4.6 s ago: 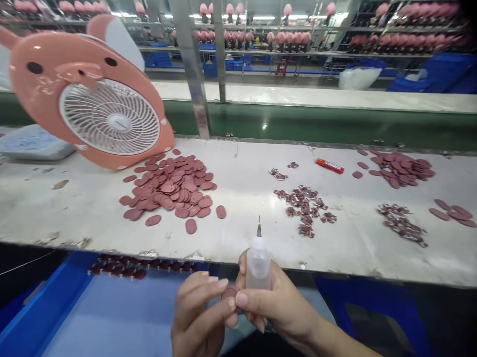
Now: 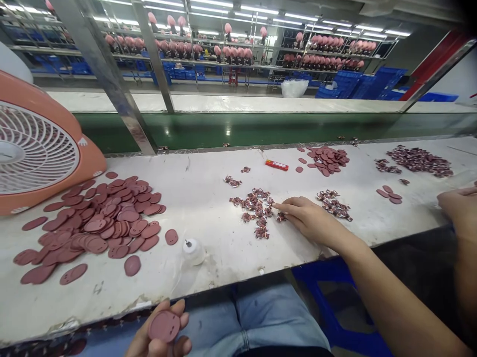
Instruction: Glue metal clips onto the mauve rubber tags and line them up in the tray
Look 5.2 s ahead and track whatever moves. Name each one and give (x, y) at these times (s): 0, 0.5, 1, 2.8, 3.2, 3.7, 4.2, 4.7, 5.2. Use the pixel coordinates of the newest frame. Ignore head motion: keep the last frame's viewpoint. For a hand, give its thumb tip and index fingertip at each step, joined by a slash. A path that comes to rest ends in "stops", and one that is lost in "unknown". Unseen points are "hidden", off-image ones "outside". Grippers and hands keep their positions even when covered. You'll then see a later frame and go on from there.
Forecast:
mauve oval rubber tag: hidden hidden (216, 343) outside (209, 354) (210, 343) (210, 340) (194, 349) (192, 321)
small brown and silver clip: (281, 215) (283, 236) (225, 328) hidden outside outside (208, 352) (201, 348) (197, 336)
right hand: (288, 212)/(273, 209) (282, 240)/(283, 237) (232, 327)/(222, 328) unknown

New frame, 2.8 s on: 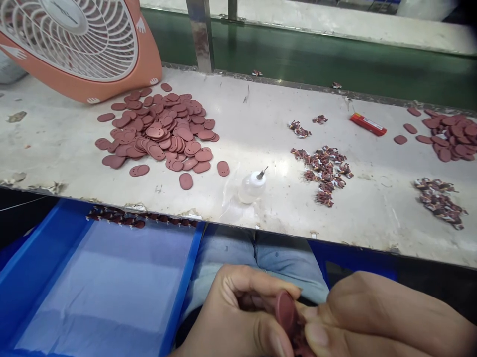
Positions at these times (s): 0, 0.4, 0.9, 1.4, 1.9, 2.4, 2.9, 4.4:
mauve oval rubber tag: (285, 313) (274, 285) (267, 273) (263, 269) (252, 271) (247, 247) (192, 248) hidden
small brown and silver clip: hidden (291, 315) (277, 293) (275, 283) (260, 273) (251, 260) (180, 260) hidden
left hand: (301, 315)/(295, 295) (277, 298)/(287, 277) (268, 273)/(277, 268) (263, 266)/(272, 266) (242, 264)/(254, 275) (220, 245)/(246, 245) (185, 258)/(188, 263) (129, 230)/(115, 220)

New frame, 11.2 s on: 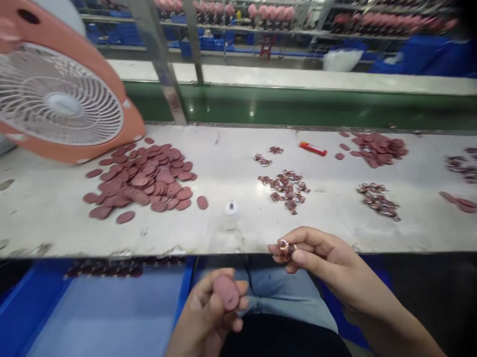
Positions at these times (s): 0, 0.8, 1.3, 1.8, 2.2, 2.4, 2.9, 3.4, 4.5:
mauve oval rubber tag: (226, 293) (229, 305) (228, 307) (226, 318) (227, 315) (226, 314) (224, 314) (223, 310) (202, 301)
small brown and silver clip: (285, 250) (244, 296) (244, 291) (246, 298) (242, 308) (243, 303) (240, 305) (237, 303) (259, 250)
left hand: (224, 291)/(227, 275) (226, 303)/(239, 297) (223, 310)/(236, 296) (226, 329)/(236, 300) (226, 323)/(235, 301) (226, 320)/(235, 301) (223, 319)/(234, 302) (217, 314)/(232, 301) (198, 312)/(205, 281)
right hand: (288, 250)/(276, 248) (247, 300)/(239, 298) (247, 298)/(237, 296) (250, 303)/(238, 302) (248, 312)/(238, 319) (248, 307)/(238, 310) (245, 311)/(242, 324) (243, 308)/(237, 317) (263, 255)/(255, 249)

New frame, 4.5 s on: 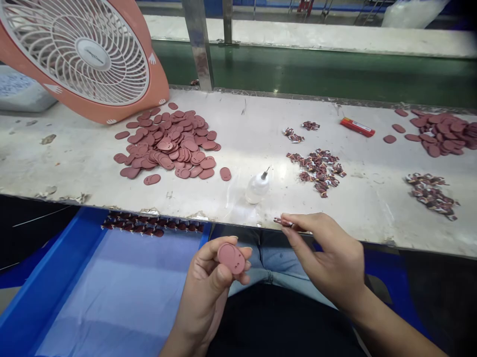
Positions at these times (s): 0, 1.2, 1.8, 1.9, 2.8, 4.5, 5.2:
mauve oval rubber tag: (231, 259) (252, 254) (263, 278) (262, 279) (264, 271) (256, 281) (244, 266)
small brown and silver clip: (287, 224) (362, 202) stops
small brown and silver clip: hidden (319, 216) (287, 265) (279, 269) (272, 267) hidden (250, 268)
left hand: (230, 267)/(232, 243) (250, 255)/(251, 240) (259, 279)/(273, 267) (259, 278)/(273, 272) (258, 265)/(272, 265) (267, 302)/(260, 272) (230, 263)/(255, 257)
right hand: (292, 229)/(286, 221) (325, 237)/(319, 213) (290, 275)/(286, 268) (282, 274)/(278, 270) (277, 275)/(274, 276) unknown

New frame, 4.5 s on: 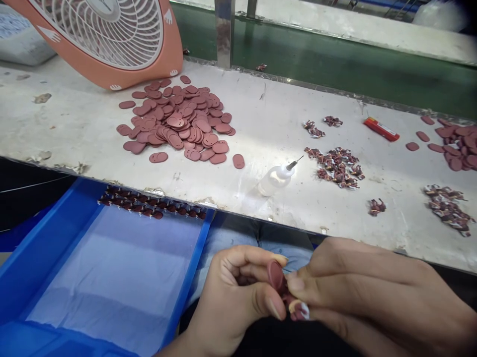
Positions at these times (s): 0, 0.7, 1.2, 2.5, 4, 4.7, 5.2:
mauve oval rubber tag: (277, 278) (259, 260) (253, 250) (153, 226) hidden hidden hidden
small brown and silver clip: hidden (266, 262) (262, 257) (153, 222) hidden hidden hidden
left hand: (292, 303)/(280, 269) (246, 255)/(269, 252) (229, 247)/(266, 241) (163, 220)/(161, 221) (163, 213)/(159, 216) (177, 216)/(173, 217) (185, 216)/(181, 214)

